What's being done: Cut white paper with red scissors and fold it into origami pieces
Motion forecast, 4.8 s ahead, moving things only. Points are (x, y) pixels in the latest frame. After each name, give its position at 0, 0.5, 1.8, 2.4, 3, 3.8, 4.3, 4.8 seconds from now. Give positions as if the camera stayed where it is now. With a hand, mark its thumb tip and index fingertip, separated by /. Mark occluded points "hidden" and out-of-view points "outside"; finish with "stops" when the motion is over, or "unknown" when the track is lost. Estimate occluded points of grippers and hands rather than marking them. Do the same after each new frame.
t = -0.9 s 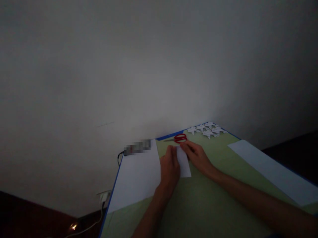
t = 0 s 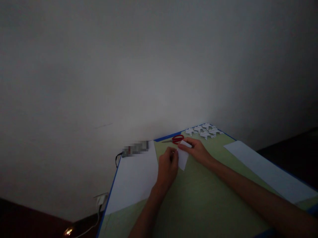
small folded white paper: (183, 156) (182, 160) (180, 167) (179, 167) (182, 159) (182, 151) (182, 161) (183, 163)
left hand: (177, 152)/(178, 155) (178, 153)/(178, 159) (176, 155)/(177, 157) (176, 156)/(179, 159) (176, 157)/(179, 162) (172, 151)/(173, 150) (177, 155)/(177, 156) (178, 156)/(178, 158)
right hand: (178, 145)/(179, 146) (177, 151)/(178, 153) (178, 151)/(178, 155) (178, 153)/(178, 156) (182, 146)/(181, 149) (187, 138)/(186, 141) (178, 154)/(179, 156) (179, 156)/(180, 158)

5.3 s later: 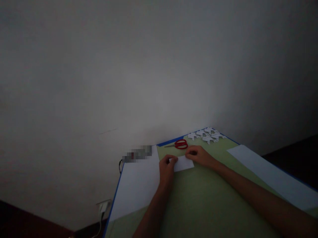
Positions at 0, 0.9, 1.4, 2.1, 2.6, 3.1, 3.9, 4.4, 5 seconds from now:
small folded white paper: (183, 163) (186, 173) (187, 166) (190, 157) (183, 150) (176, 149) (174, 149) (172, 151) (176, 146)
left hand: (175, 158)/(176, 160) (180, 160)/(181, 162) (180, 162)/(179, 166) (180, 163)/(179, 166) (182, 156)/(183, 164) (176, 153)/(177, 159) (179, 156)/(179, 160) (177, 158)/(178, 162) (178, 155)/(178, 158)
right hand: (186, 156)/(187, 159) (180, 157)/(180, 160) (182, 151)/(183, 153) (189, 143)/(190, 146) (190, 141)/(190, 144) (180, 152)/(181, 147) (178, 155)/(180, 158) (179, 154)/(183, 160) (183, 148)/(186, 155)

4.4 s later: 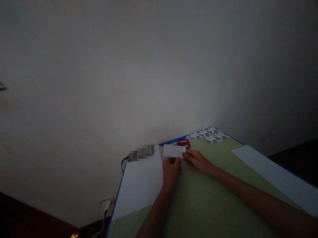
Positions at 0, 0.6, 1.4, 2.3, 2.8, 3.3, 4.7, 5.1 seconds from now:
small folded white paper: (174, 151) (178, 146) (174, 151) (176, 149) (177, 150) (178, 148) (182, 150) (177, 150)
left hand: (179, 158)/(181, 162) (181, 156)/(181, 158) (179, 158)/(180, 163) (173, 155)/(174, 160) (169, 155)/(171, 158) (169, 155)/(171, 157) (187, 161)/(187, 165) (184, 158)/(183, 163)
right hand: (181, 154)/(185, 160) (185, 148)/(189, 156) (181, 153)/(185, 160) (184, 151)/(187, 159) (185, 151)/(189, 159) (186, 149)/(189, 157) (184, 149)/(185, 153) (183, 156)/(184, 158)

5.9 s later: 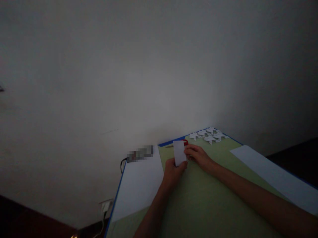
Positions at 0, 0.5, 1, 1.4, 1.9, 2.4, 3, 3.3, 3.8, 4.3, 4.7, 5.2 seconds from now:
left hand: (186, 163)/(185, 168) (188, 167)/(186, 171) (187, 167)/(186, 171) (184, 160)/(184, 164) (183, 162)/(183, 164) (176, 156)/(175, 160) (178, 157)/(178, 158) (177, 157)/(177, 160) (178, 156)/(177, 158) (179, 157)/(178, 160) (177, 157)/(177, 161) (173, 156)/(174, 160)
right hand: (184, 151)/(185, 153) (187, 147)/(188, 149) (191, 143)/(191, 145) (181, 158)/(183, 158) (185, 147)/(186, 150) (183, 149)/(184, 155) (182, 152)/(184, 159) (182, 151)/(185, 158) (183, 150)/(186, 156) (182, 152)/(186, 159) (183, 150)/(187, 157) (184, 149)/(189, 156)

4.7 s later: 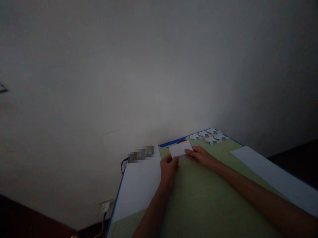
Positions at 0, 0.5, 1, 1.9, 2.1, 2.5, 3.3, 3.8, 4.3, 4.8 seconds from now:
left hand: (178, 157)/(177, 162) (174, 156)/(174, 160) (178, 157)/(177, 160) (181, 157)/(181, 161) (184, 158)/(185, 163) (184, 155)/(186, 163) (184, 157)/(184, 165) (182, 156)/(182, 164) (181, 157)/(181, 162) (180, 156)/(180, 161)
right hand: (183, 150)/(187, 158) (185, 149)/(189, 157) (184, 150)/(189, 157) (185, 149)/(192, 155) (187, 145)/(193, 152) (181, 154)/(184, 157) (187, 145)/(188, 150) stops

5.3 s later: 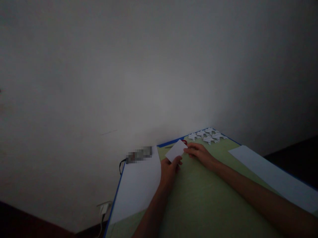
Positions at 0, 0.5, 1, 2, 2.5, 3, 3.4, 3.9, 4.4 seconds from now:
small folded white paper: (176, 151) (176, 151) (180, 153) (184, 164) (182, 158) (183, 160) (187, 166) (188, 170) (185, 170)
left hand: (180, 156)/(180, 164) (181, 156)/(183, 164) (184, 159)/(184, 159) (188, 164)/(187, 166) (175, 152)/(182, 159) (178, 151)/(180, 156) (177, 154)/(179, 160) (179, 156)/(180, 162) (177, 157)/(178, 162)
right hand: (183, 150)/(186, 152) (181, 153)/(182, 156) (183, 151)/(184, 153) (184, 148)/(184, 151) (181, 151)/(181, 154) (180, 152)/(181, 152) (179, 155)/(182, 155) (180, 155)/(182, 158) (181, 156)/(183, 159)

